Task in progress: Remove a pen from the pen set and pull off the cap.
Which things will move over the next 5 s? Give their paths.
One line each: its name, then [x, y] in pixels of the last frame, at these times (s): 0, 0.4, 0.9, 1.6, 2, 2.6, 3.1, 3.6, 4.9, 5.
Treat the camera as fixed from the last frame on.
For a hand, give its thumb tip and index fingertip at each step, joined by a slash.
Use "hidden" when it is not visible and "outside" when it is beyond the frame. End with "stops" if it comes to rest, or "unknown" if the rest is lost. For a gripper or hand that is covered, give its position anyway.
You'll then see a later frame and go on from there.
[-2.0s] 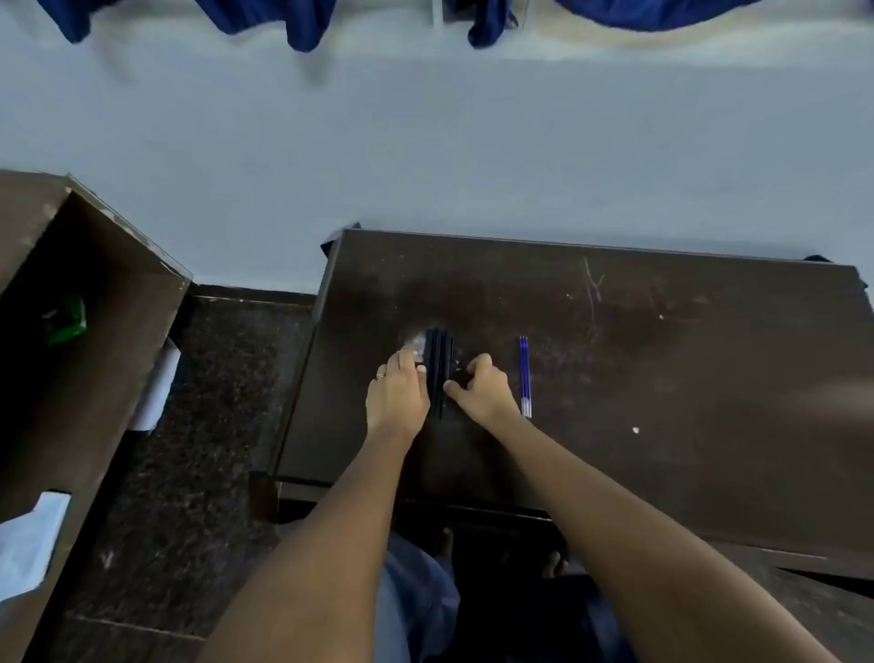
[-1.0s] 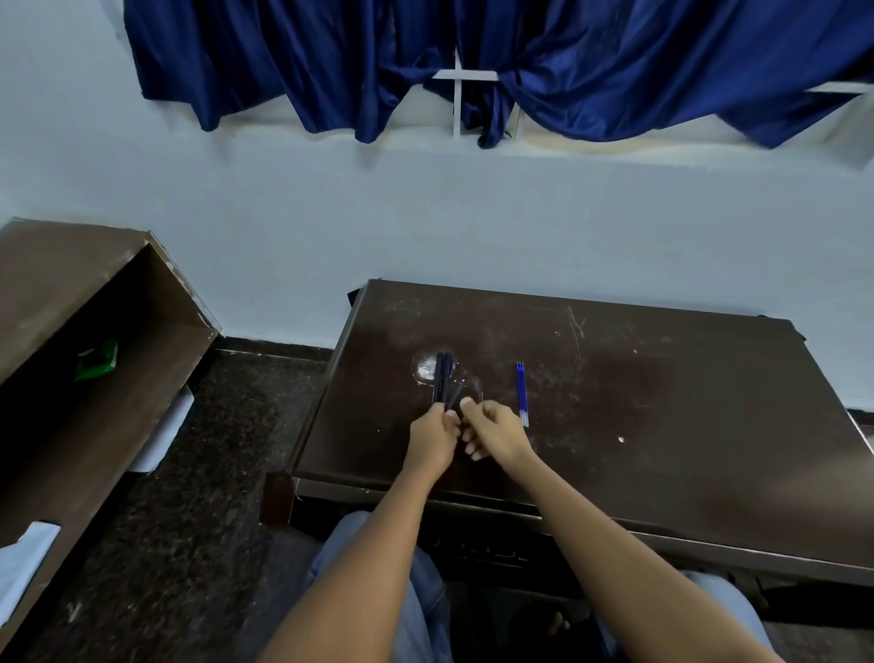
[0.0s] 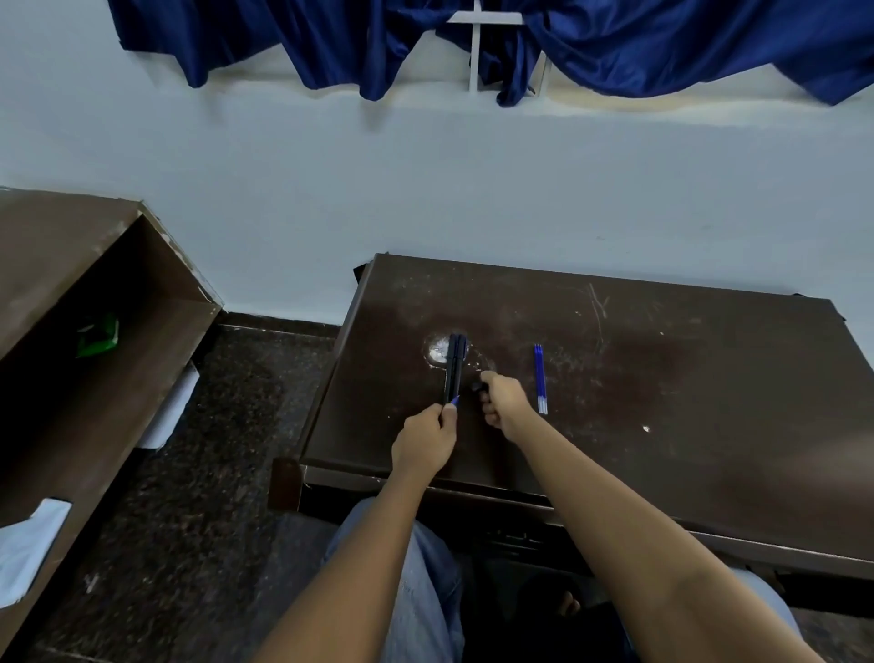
black pen barrel: [449, 409] [440, 403] [463, 403] [474, 426] [480, 406] [489, 410] [496, 425] [490, 413] [485, 424] [484, 421]
black pen cap: [478, 387] [490, 399] hidden hidden hidden [493, 401] stops
black pen grip with blue tip: [453, 399] [444, 392] [482, 388] [497, 385] [512, 383] [524, 381] [535, 398] [516, 388] [511, 398] [509, 394]
left hand: [452, 403]/[452, 430] [441, 406]/[446, 419] [467, 404]/[474, 424] [483, 399]/[491, 428] [486, 403]/[492, 431] [493, 403]/[503, 433] [499, 410]/[507, 459] [491, 411]/[512, 452] [489, 421]/[511, 448] [489, 424]/[513, 445]
right hand: [481, 380]/[475, 391] [488, 405]/[492, 394] [463, 378]/[476, 416] [477, 374]/[485, 420] [488, 380]/[510, 421] [499, 353]/[509, 432] [499, 379]/[513, 459] [502, 386]/[488, 387] [493, 391]/[487, 379] [500, 394]/[488, 376]

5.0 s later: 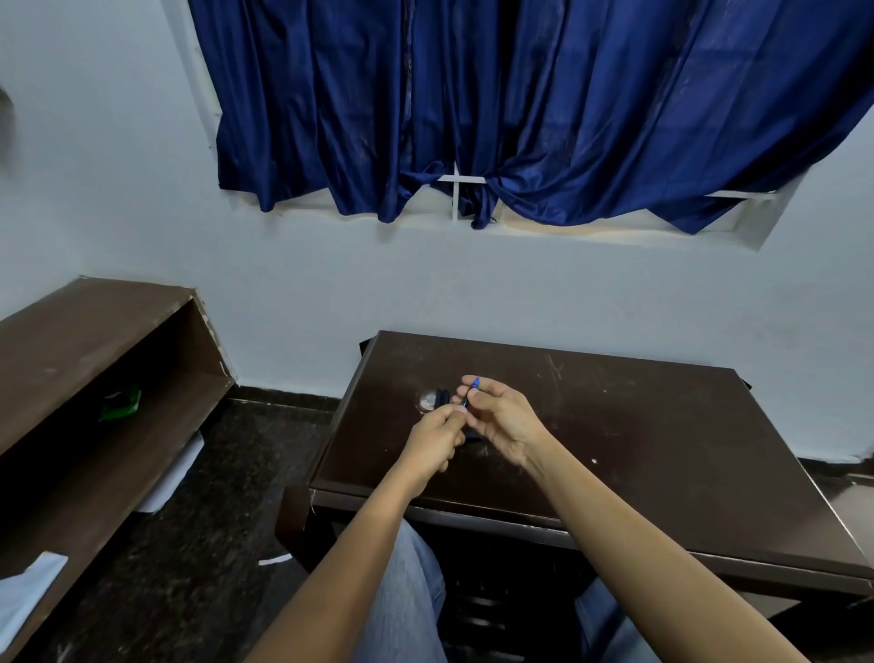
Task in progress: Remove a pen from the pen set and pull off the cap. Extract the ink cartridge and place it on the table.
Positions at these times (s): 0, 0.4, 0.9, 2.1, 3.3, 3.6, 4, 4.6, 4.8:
black pen barrel: [457, 411] [456, 417] [455, 426] [437, 415] [433, 416] [436, 421] [441, 430] stops
black pen grip with blue tip: [472, 388] [468, 397] [478, 391] hidden [467, 427] stops
blue ink cartridge: hidden hidden [463, 411] [445, 390] [445, 375] [460, 376] stops
left hand: [460, 412]/[477, 426] [459, 415]/[473, 429] [454, 423]/[472, 425] [439, 411]/[449, 411] [434, 411]/[446, 411] [438, 416]/[449, 417] [444, 431]/[456, 430] stops
right hand: [468, 394]/[460, 382] [472, 399]/[459, 387] [477, 397]/[470, 384] [437, 405]/[437, 410] [457, 375]/[455, 372] [498, 379]/[501, 380] [509, 421]/[522, 424] [515, 422]/[519, 424] [517, 411]/[521, 421]

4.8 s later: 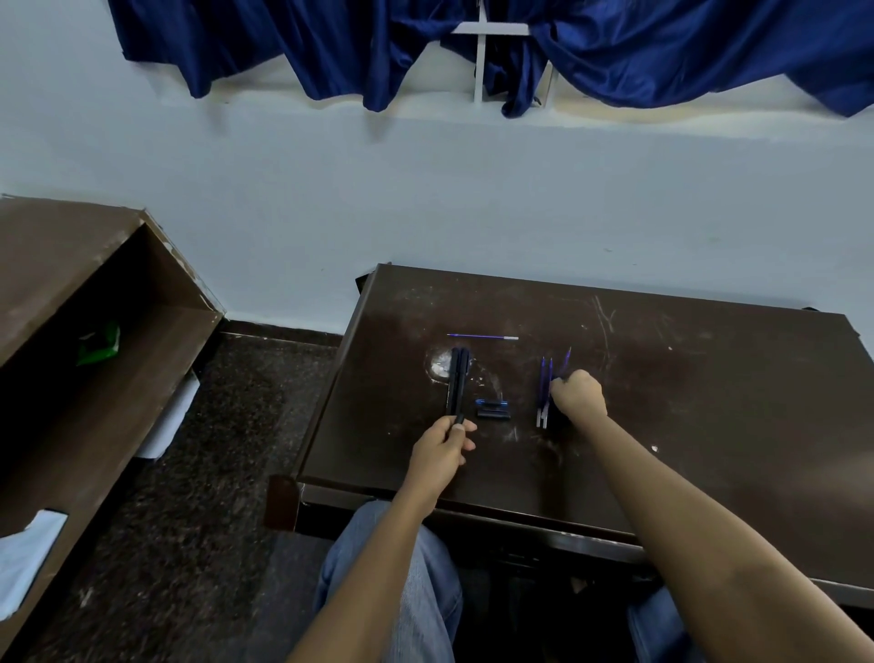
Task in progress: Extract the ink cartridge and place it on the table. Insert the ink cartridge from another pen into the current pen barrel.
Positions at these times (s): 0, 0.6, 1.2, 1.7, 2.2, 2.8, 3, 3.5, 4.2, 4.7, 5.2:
black pen barrel: [457, 424] [457, 411] [453, 412] [445, 410] [453, 411] [491, 428] [506, 451] [526, 526] [536, 629] [542, 647] [554, 649]
black pen grip with blue tip: [492, 403] hidden hidden [486, 401] [508, 353] [547, 367] [568, 391] [602, 479] [612, 621] [635, 642] [633, 641]
blue ink cartridge: [563, 372] [485, 359] [485, 366] [456, 379] [466, 385] [511, 398] [531, 419] [557, 500] hidden hidden hidden
left hand: [459, 424]/[477, 427] [459, 414]/[480, 417] [454, 414]/[473, 412] [441, 413]/[463, 410] [453, 413]/[475, 408] [485, 435]/[514, 434] [497, 456]/[529, 459] [512, 528]/[546, 552] [529, 618]/[551, 612] [527, 616]/[556, 628] [543, 626]/[567, 648]
right hand: [557, 383]/[561, 395] [482, 374]/[481, 380] [481, 379]/[479, 382] [500, 401]/[494, 387] [504, 368]/[496, 356] [529, 377]/[516, 365] [544, 402]/[534, 387] [568, 491]/[557, 478] [566, 607]/[554, 604] [588, 647]/[572, 617] [592, 656]/[574, 617]

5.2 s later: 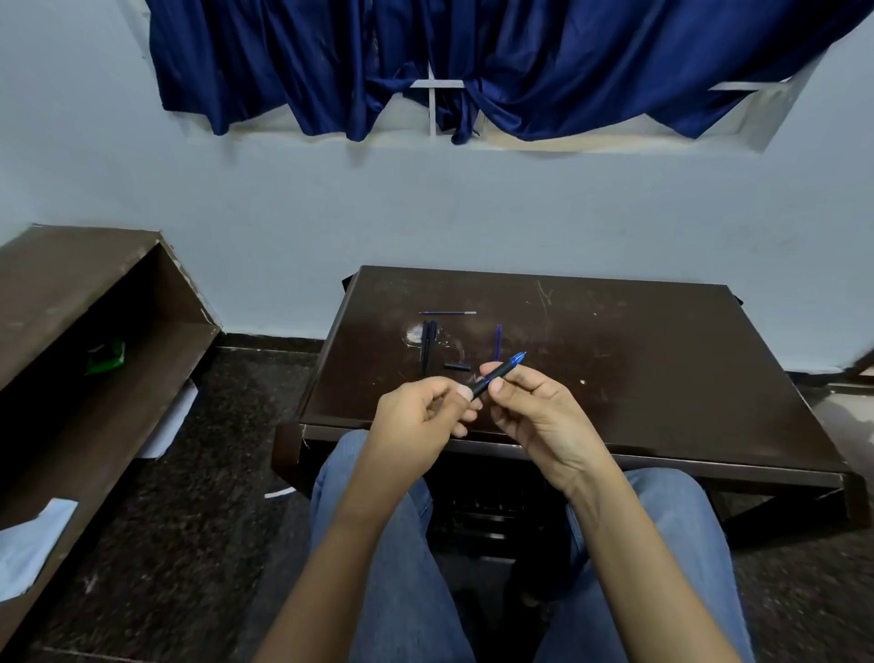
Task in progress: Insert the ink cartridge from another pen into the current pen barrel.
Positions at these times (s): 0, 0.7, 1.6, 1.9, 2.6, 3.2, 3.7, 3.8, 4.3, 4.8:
black pen barrel: [470, 395] [470, 396] [470, 402] [460, 401] [455, 386] [421, 366] [420, 363] [421, 363] [427, 362] [432, 363]
black pen cap: [457, 366] [457, 366] [457, 366] [457, 366] [457, 366] [457, 366] [458, 350] [459, 346] [460, 323] [469, 320]
black pen grip with blue tip: [505, 368] [502, 369] [501, 374] [483, 369] [473, 355] [430, 343] [428, 343] [430, 341] [437, 341] [445, 340]
left hand: [465, 389]/[479, 400] [464, 394]/[475, 400] [468, 404]/[473, 406] [456, 399]/[484, 410] [451, 388]/[471, 404] [416, 368]/[432, 374] [415, 365]/[430, 370] [418, 363]/[433, 369] [418, 364]/[439, 374] [423, 366]/[445, 376]
right hand: [488, 386]/[478, 372] [484, 389]/[474, 381] [480, 393]/[473, 390] [490, 372]/[463, 356] [468, 353]/[455, 349] [463, 360]/[459, 350] [456, 372]/[449, 359] [455, 372]/[453, 365] [464, 319]/[459, 316] [460, 326]/[460, 319]

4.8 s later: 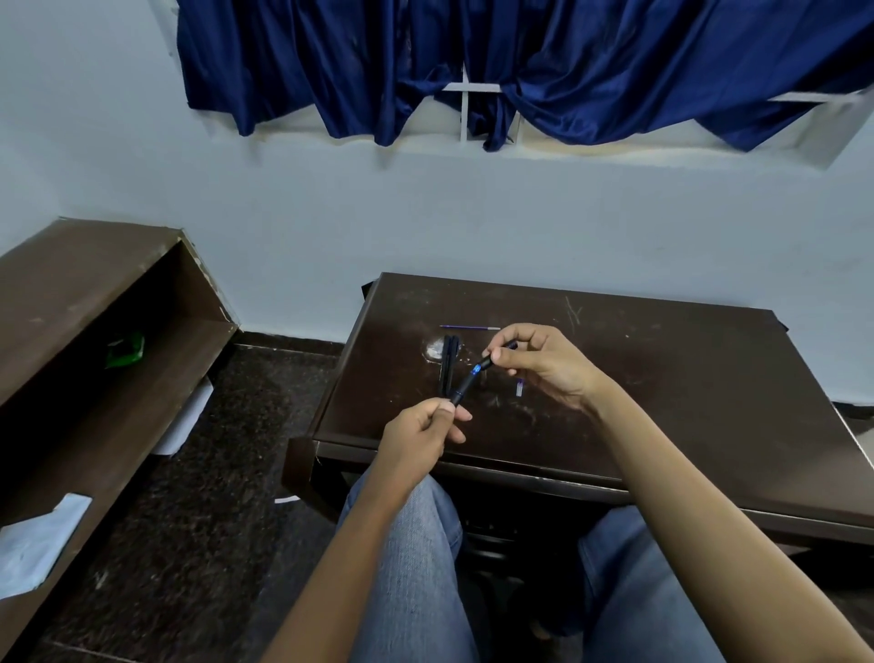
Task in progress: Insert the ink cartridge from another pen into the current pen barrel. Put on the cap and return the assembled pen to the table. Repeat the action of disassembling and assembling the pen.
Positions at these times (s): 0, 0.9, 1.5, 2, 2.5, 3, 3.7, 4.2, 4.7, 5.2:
black pen barrel: [457, 396] [459, 398] [480, 386] [488, 380] [487, 371] [487, 362] stops
black pen cap: [500, 353] [476, 376] [482, 351] stops
black pen with blue tip: hidden hidden hidden hidden [452, 362] [463, 361] [468, 384] [462, 391] [432, 391] [429, 379]
dark pen cap: hidden hidden hidden hidden [452, 344] [468, 339] hidden hidden [496, 383] [469, 383]
left hand: [448, 401]/[471, 413] [456, 404]/[463, 411] [455, 403]/[454, 397] [451, 396]/[452, 390] [444, 395]/[444, 387] [432, 375]/[437, 375] [465, 385]/[470, 405] [464, 392]/[477, 414] [430, 399]/[447, 400] [430, 385]/[446, 387]
right hand: [489, 358]/[489, 352] [458, 385]/[473, 386] [479, 360]/[484, 361] [484, 350]/[490, 354] [449, 367]/[460, 368] [454, 378]/[461, 379] [471, 365]/[475, 399] [471, 374]/[473, 405] [497, 388]/[494, 382] [471, 384]/[474, 381]

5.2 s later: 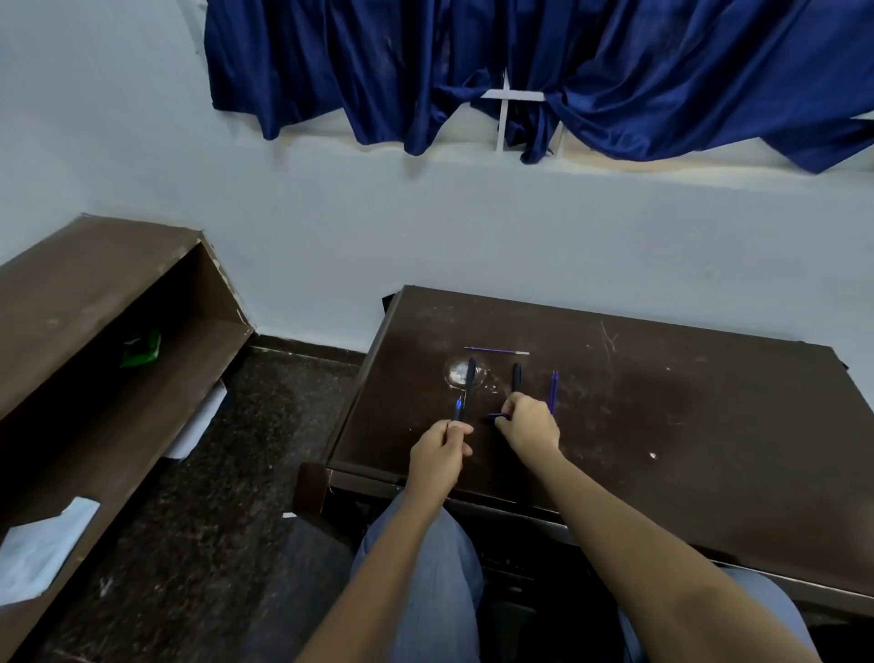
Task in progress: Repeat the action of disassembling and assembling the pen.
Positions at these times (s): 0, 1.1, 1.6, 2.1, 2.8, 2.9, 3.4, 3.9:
black pen with blue tip: [456, 417] [468, 427] [483, 436] [486, 413] [479, 414] [481, 414] [477, 413] [473, 416]
left hand: [457, 424]/[474, 427] [462, 434]/[465, 455] [485, 433]/[489, 459] [479, 417]/[476, 434] [475, 414]/[490, 448] [475, 415]/[490, 449] [475, 413]/[490, 448] [471, 426]/[485, 447]
right hand: [499, 419]/[502, 416] [461, 405]/[488, 438] [476, 413]/[483, 436] [483, 384]/[498, 430] [479, 397]/[479, 411] [487, 404]/[470, 397] [475, 398]/[470, 400] [478, 410]/[461, 394]

